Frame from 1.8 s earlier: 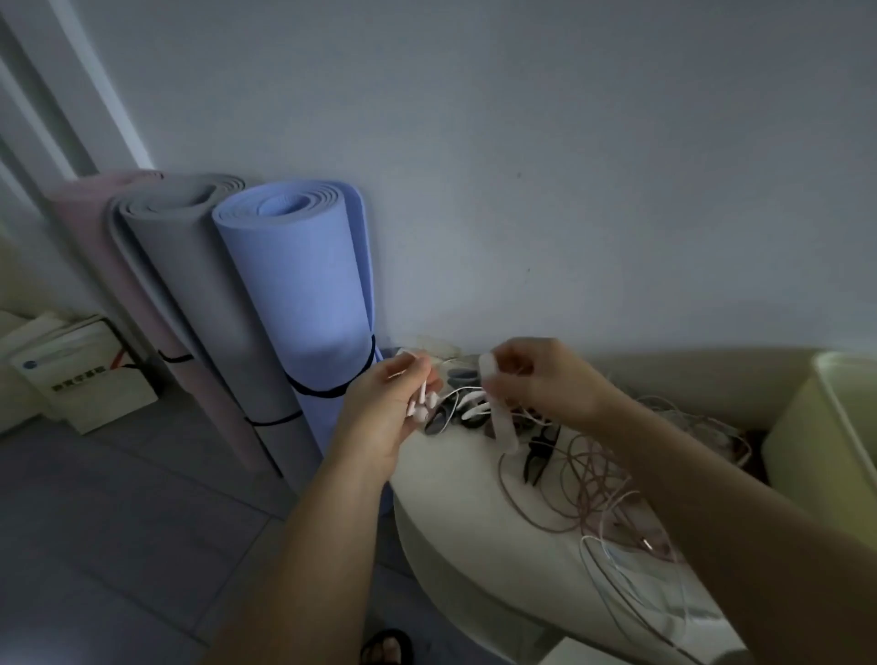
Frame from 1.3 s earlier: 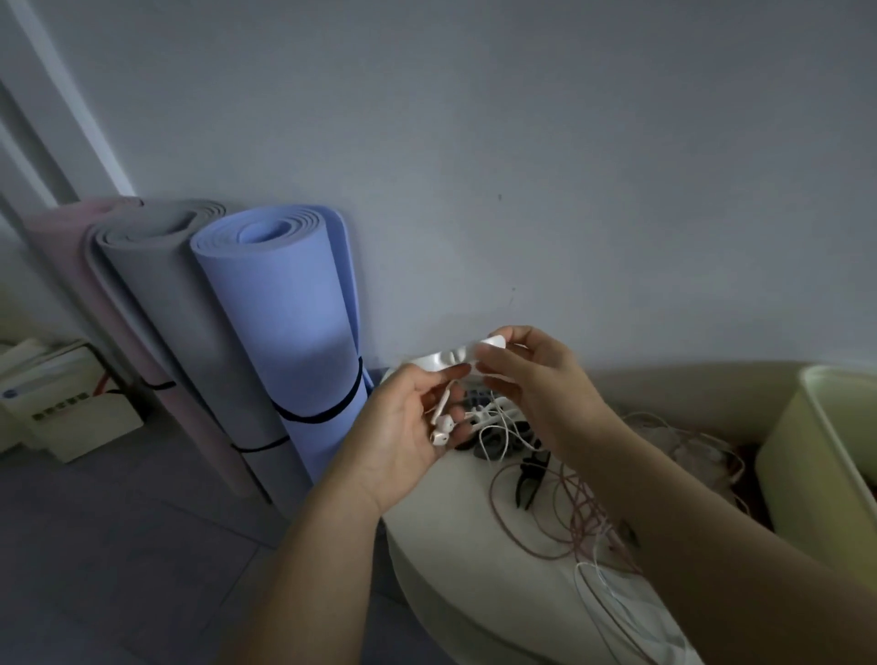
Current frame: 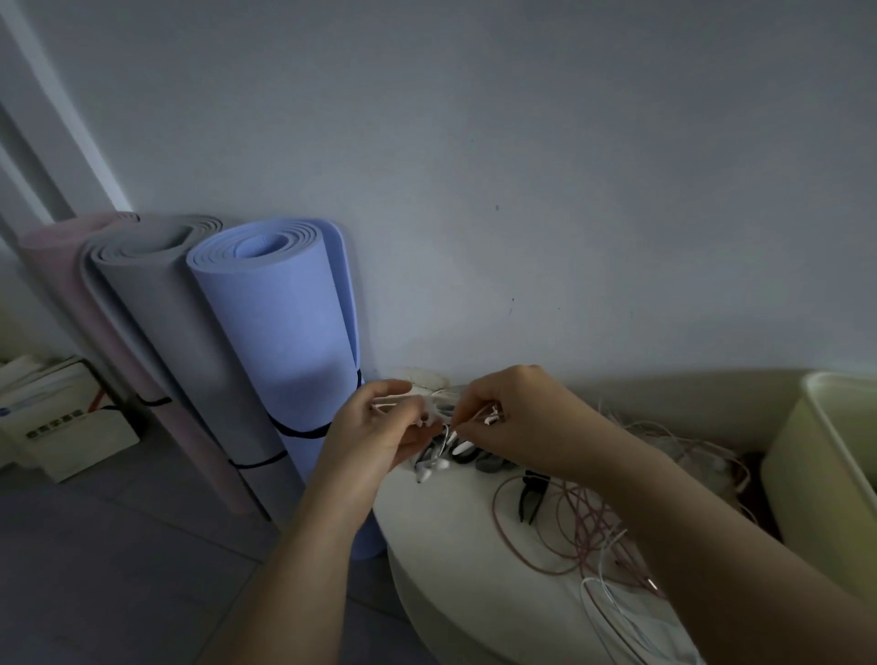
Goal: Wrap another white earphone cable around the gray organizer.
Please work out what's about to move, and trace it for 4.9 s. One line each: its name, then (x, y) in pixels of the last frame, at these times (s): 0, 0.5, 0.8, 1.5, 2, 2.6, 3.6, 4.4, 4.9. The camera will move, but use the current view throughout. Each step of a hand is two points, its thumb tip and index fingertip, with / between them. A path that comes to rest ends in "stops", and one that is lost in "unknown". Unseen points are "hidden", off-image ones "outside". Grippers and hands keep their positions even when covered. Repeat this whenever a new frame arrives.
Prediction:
white wired earphones: (436, 452) (446, 459) (469, 460) (460, 481) (412, 391) (417, 385) (426, 379) (415, 386) (421, 392)
pale gray silicone strap cable organizer: (411, 407) (424, 421) (430, 425) (450, 429) (412, 388) (412, 387) (422, 376) (430, 384) (426, 384)
left hand: (420, 399)/(418, 386) (453, 421)/(459, 400) (468, 432)/(468, 403) (469, 448)/(468, 424) (406, 385)/(413, 379) (397, 376)/(415, 372) (417, 377)/(433, 384) stops
right hand: (455, 417)/(449, 421) (449, 406)/(444, 407) (453, 407)/(445, 407) (456, 386)/(451, 388) (417, 428)/(434, 395) (419, 416)/(421, 399) (429, 392)/(423, 380) (434, 395)/(429, 393) (430, 394)/(429, 395)

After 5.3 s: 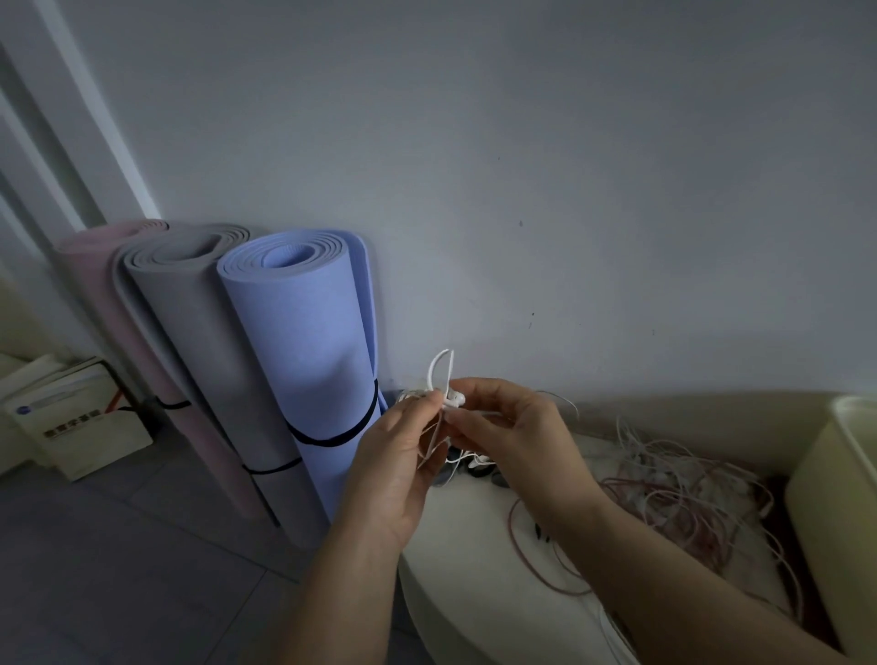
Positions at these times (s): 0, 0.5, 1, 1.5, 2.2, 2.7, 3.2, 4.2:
white wired earphones: (448, 402) (451, 406) (457, 414) (465, 421) (488, 517) (483, 530) (492, 507) (455, 409)
pale gray silicone strap cable organizer: (441, 392) (445, 396) (453, 399) (464, 399) (496, 503) (490, 520) (490, 492) (442, 404)
left hand: (444, 393)/(460, 394) (450, 396)/(462, 398) (457, 395)/(465, 411) (473, 399)/(473, 409) (497, 515)/(508, 502) (496, 536)/(500, 518) (512, 519)/(484, 458) (444, 394)/(455, 394)
right hand: (447, 410)/(440, 391) (454, 407)/(445, 398) (456, 410)/(450, 407) (462, 416)/(458, 414) (476, 441)/(443, 414) (484, 491)/(478, 490) (488, 466)/(481, 465) (455, 404)/(452, 399)

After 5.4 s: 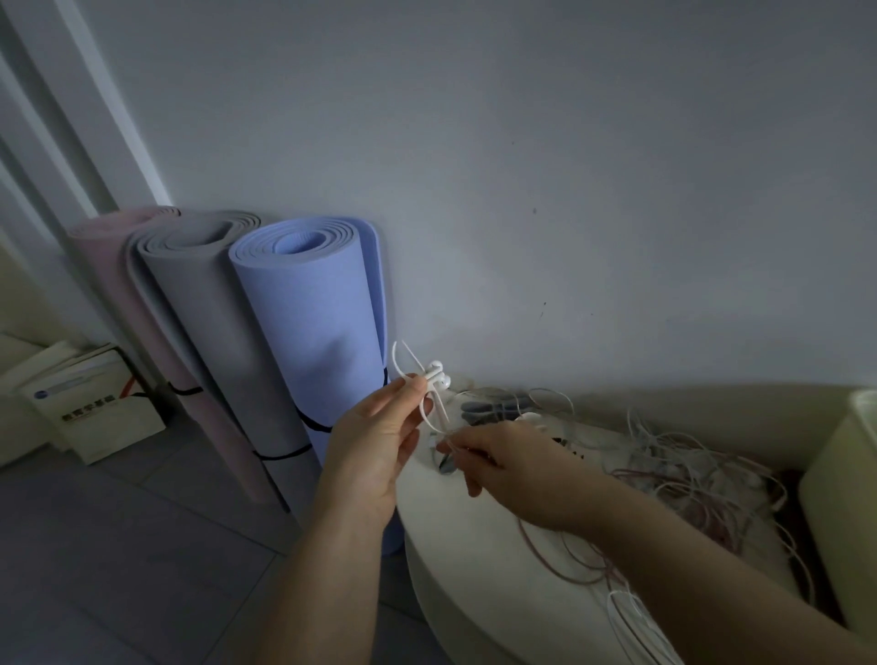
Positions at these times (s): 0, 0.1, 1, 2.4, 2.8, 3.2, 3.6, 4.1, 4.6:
white wired earphones: (436, 381) (436, 383) (517, 460) (435, 372) (445, 371) (443, 376) (460, 383) (474, 401) (525, 443)
pale gray silicone strap cable organizer: (419, 385) (421, 387) (508, 448) (422, 380) (432, 379) (431, 384) (446, 387) (461, 396) (513, 431)
left hand: (419, 379)/(428, 376) (418, 379)/(425, 379) (522, 462)/(514, 435) (426, 373)/(433, 358) (433, 375)/(441, 359) (433, 381)/(441, 372) (449, 388)/(461, 386) (473, 392)/(462, 382) (524, 438)/(519, 424)
right hand: (448, 442)/(439, 459) (450, 443)/(446, 461) (528, 368)/(531, 376) (455, 422)/(451, 441) (469, 420)/(474, 444) (459, 438)/(446, 448) (473, 419)/(495, 453) (481, 397)/(502, 424) (513, 367)/(542, 389)

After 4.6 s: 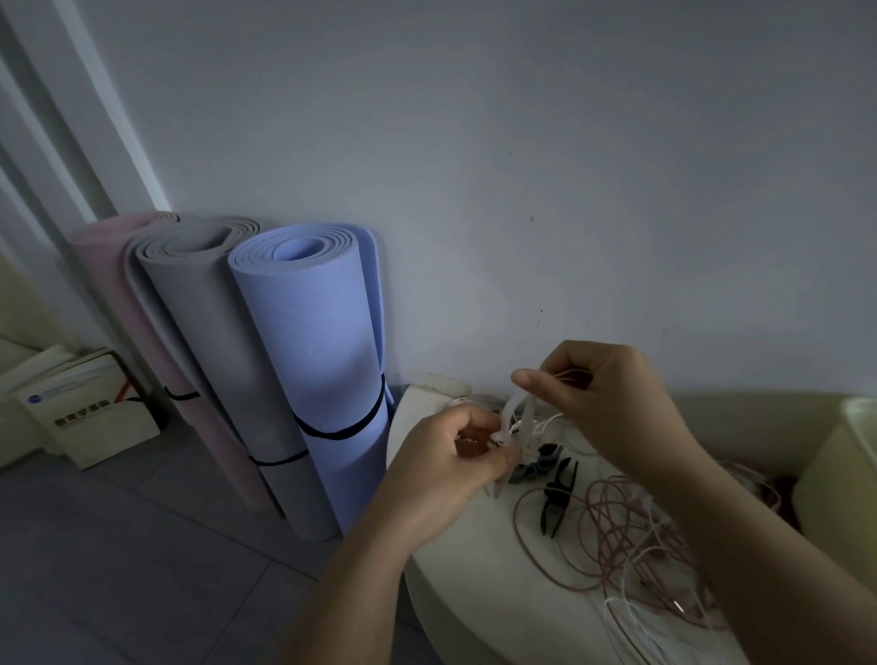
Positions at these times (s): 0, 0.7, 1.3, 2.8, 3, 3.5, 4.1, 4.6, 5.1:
white wired earphones: (522, 450) (536, 457) (536, 466) (552, 465) (513, 409) (402, 359) (439, 366) (427, 373) (454, 398)
pale gray silicone strap cable organizer: (510, 437) (523, 445) (521, 456) (537, 455) (498, 410) (392, 369) (426, 375) (415, 382) (438, 398)
left hand: (521, 445)/(516, 431) (531, 463)/(527, 439) (532, 469)/(527, 441) (544, 471)/(545, 445) (497, 422)/(518, 395) (387, 368)/(403, 354) (428, 378)/(438, 360) (421, 380)/(429, 366) (440, 395)/(441, 386)
right hand: (510, 374)/(539, 396) (561, 322)/(570, 358) (565, 326)/(558, 341) (561, 356)/(553, 338) (531, 392)/(519, 378) (458, 417)/(450, 441) (464, 399)/(448, 382) (444, 419)/(436, 440) (450, 432)/(453, 451)

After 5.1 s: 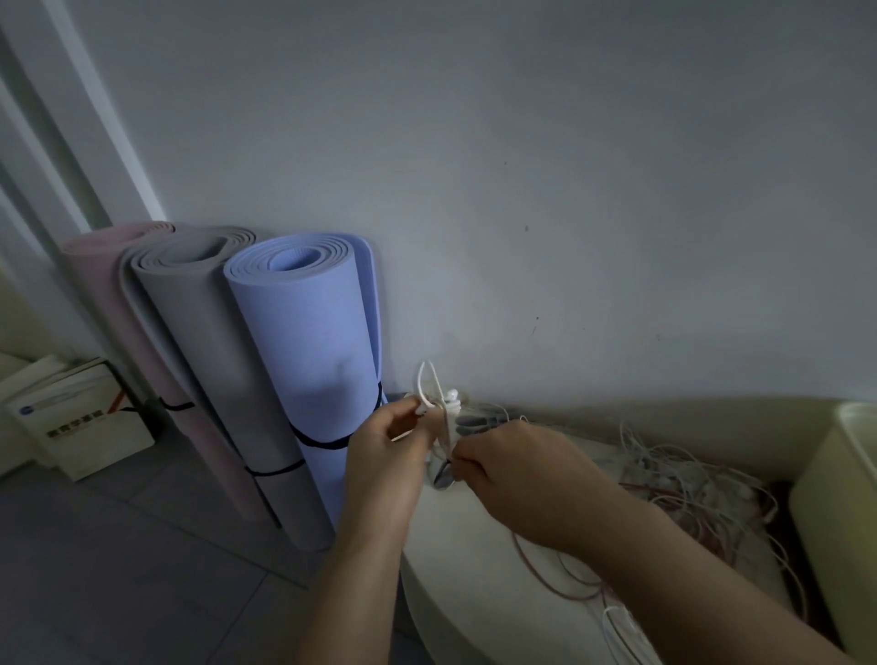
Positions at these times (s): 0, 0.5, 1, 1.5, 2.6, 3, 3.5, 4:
white wired earphones: (451, 407) (492, 427) (506, 477) (451, 381) (445, 393) (449, 396) (455, 407) (483, 426)
pale gray silicone strap cable organizer: (436, 407) (478, 435) (497, 470) (441, 391) (434, 399) (438, 400) (443, 404) (472, 424)
left hand: (437, 404)/(438, 395) (484, 432)/(476, 415) (497, 479)/(500, 448) (439, 398)/(453, 380) (435, 395)/(429, 388) (438, 395)/(424, 387) (444, 399)/(433, 391) (478, 417)/(465, 404)
right hand: (448, 442)/(451, 460) (490, 402)/(507, 408) (507, 373)/(520, 391) (450, 419)/(443, 443) (462, 450)/(472, 480) (481, 418)/(475, 447) (481, 420)/(477, 449) (508, 383)/(500, 421)

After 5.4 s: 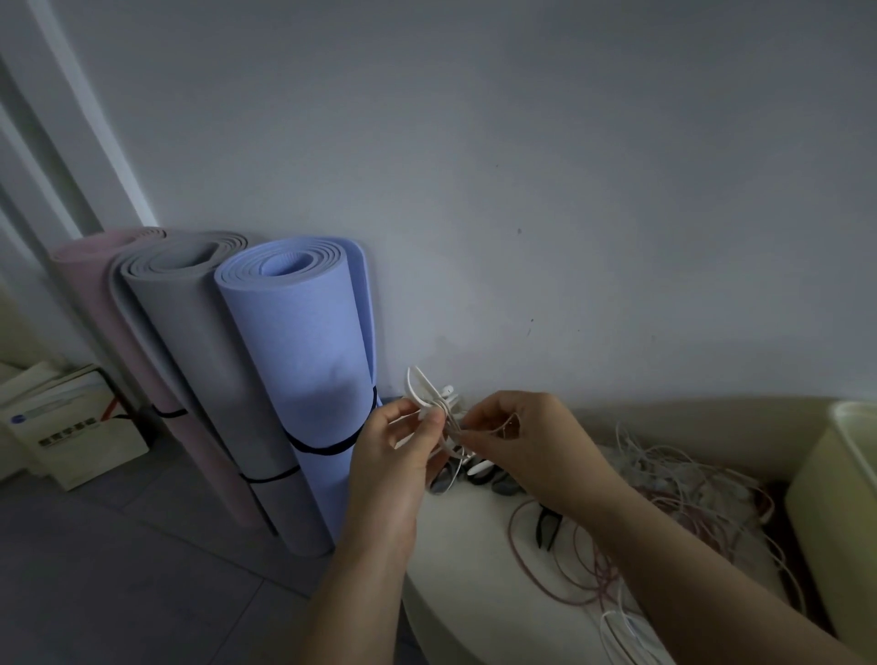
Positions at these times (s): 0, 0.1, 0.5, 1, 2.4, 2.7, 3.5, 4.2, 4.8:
white wired earphones: (449, 410) (451, 410) (455, 410) (485, 428) (452, 392) (431, 401) (478, 427) (497, 446) (509, 453)
pale gray silicone strap cable organizer: (436, 407) (436, 407) (441, 410) (474, 439) (443, 402) (420, 408) (467, 426) (482, 449) (492, 453)
left hand: (436, 406)/(428, 397) (435, 405)/(427, 396) (443, 405)/(432, 396) (481, 424)/(471, 407) (437, 406)/(455, 388) (416, 406)/(427, 400) (467, 425)/(462, 408) (478, 449)/(480, 424) (486, 456)/(500, 431)
right hand: (456, 428)/(459, 423) (459, 435)/(458, 432) (473, 419)/(474, 422) (498, 417)/(479, 421) (449, 449)/(447, 443) (455, 449)/(448, 461) (491, 402)/(493, 404) (497, 395)/(490, 392) (510, 364)/(513, 364)

